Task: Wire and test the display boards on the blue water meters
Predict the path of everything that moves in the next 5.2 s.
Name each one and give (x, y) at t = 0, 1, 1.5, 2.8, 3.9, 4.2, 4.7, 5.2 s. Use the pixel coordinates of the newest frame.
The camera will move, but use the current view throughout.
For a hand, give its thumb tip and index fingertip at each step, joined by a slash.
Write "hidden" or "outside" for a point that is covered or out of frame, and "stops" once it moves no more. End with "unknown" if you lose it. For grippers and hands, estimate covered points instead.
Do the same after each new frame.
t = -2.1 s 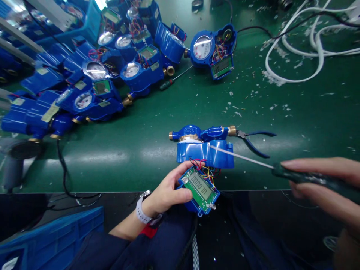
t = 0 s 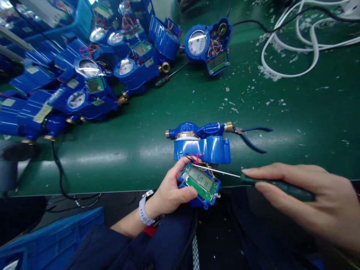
blue water meter: (200, 145) (200, 145) (200, 145) (198, 118) (202, 122) (205, 127) (203, 129) (218, 149)
green LCD display board in blue holder: (200, 183) (200, 182) (223, 189) (218, 98) (221, 109) (218, 106) (216, 106) (240, 128)
green-handled screwdriver: hidden (250, 125) (240, 123) hidden hidden hidden hidden hidden
left hand: (199, 192)/(200, 161) (198, 199)/(200, 157) (214, 215)/(221, 168) (185, 104)/(196, 106) (190, 119)/(194, 108) (198, 131)/(189, 112) (194, 130)/(190, 112) (207, 155)/(207, 122)

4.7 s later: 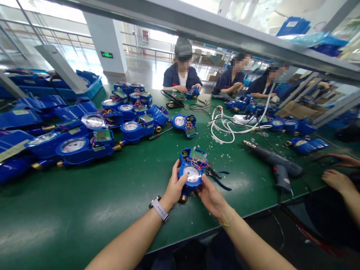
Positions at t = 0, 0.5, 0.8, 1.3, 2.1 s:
blue water meter: (192, 172) (206, 185) (206, 188) stops
green LCD display board in blue holder: (199, 157) (215, 170) stops
left hand: (187, 172)/(179, 160) (200, 190)/(193, 167) (201, 189)/(195, 171) (201, 188)/(196, 170) (198, 193)/(192, 168)
right hand: (201, 174)/(194, 173) (210, 193)/(210, 182) (217, 192)/(211, 187) (226, 183)/(225, 179) (223, 182)/(220, 181)

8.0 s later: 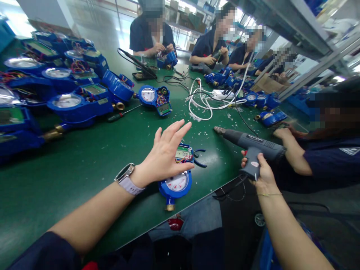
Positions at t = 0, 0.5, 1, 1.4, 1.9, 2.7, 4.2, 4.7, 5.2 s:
blue-handled cutting pliers: (197, 157) (197, 157) (203, 167) (214, 160) (203, 163) (204, 159) (204, 154) (197, 155) (197, 155)
dark heat gun: (254, 146) (237, 137) stops
left hand: (192, 163)/(191, 123) (186, 156)/(185, 120) (185, 155)/(186, 120) (185, 155)/(187, 120) (185, 154)/(188, 121) (185, 154)/(188, 122) (185, 149)/(187, 121) (181, 150)/(187, 124) (180, 151)/(186, 125)
right hand: (257, 149)/(245, 152) (211, 155)/(220, 138) (206, 174)/(204, 164) (216, 156)/(205, 162) (209, 170)/(206, 161) (213, 166)/(209, 156) (203, 156)/(203, 148) (193, 163)/(193, 163) (192, 161)/(193, 163)

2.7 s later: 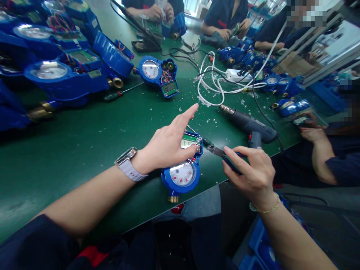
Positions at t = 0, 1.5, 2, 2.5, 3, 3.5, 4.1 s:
blue-handled cutting pliers: (222, 155) (213, 144) (210, 148) (210, 148) (210, 148) (210, 148) hidden
left hand: (195, 145)/(201, 104) (195, 140)/(200, 104) (189, 139)/(200, 107) (188, 141)/(198, 109) stops
right hand: (225, 160)/(223, 149) (211, 146)/(212, 138) (203, 156)/(203, 155) (202, 153)/(202, 155) (204, 153)/(205, 156) (201, 153)/(201, 154) (201, 154)/(200, 156)

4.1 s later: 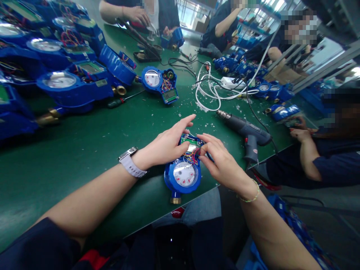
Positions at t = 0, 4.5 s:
left hand: (188, 144)/(197, 115) (137, 185)/(117, 165)

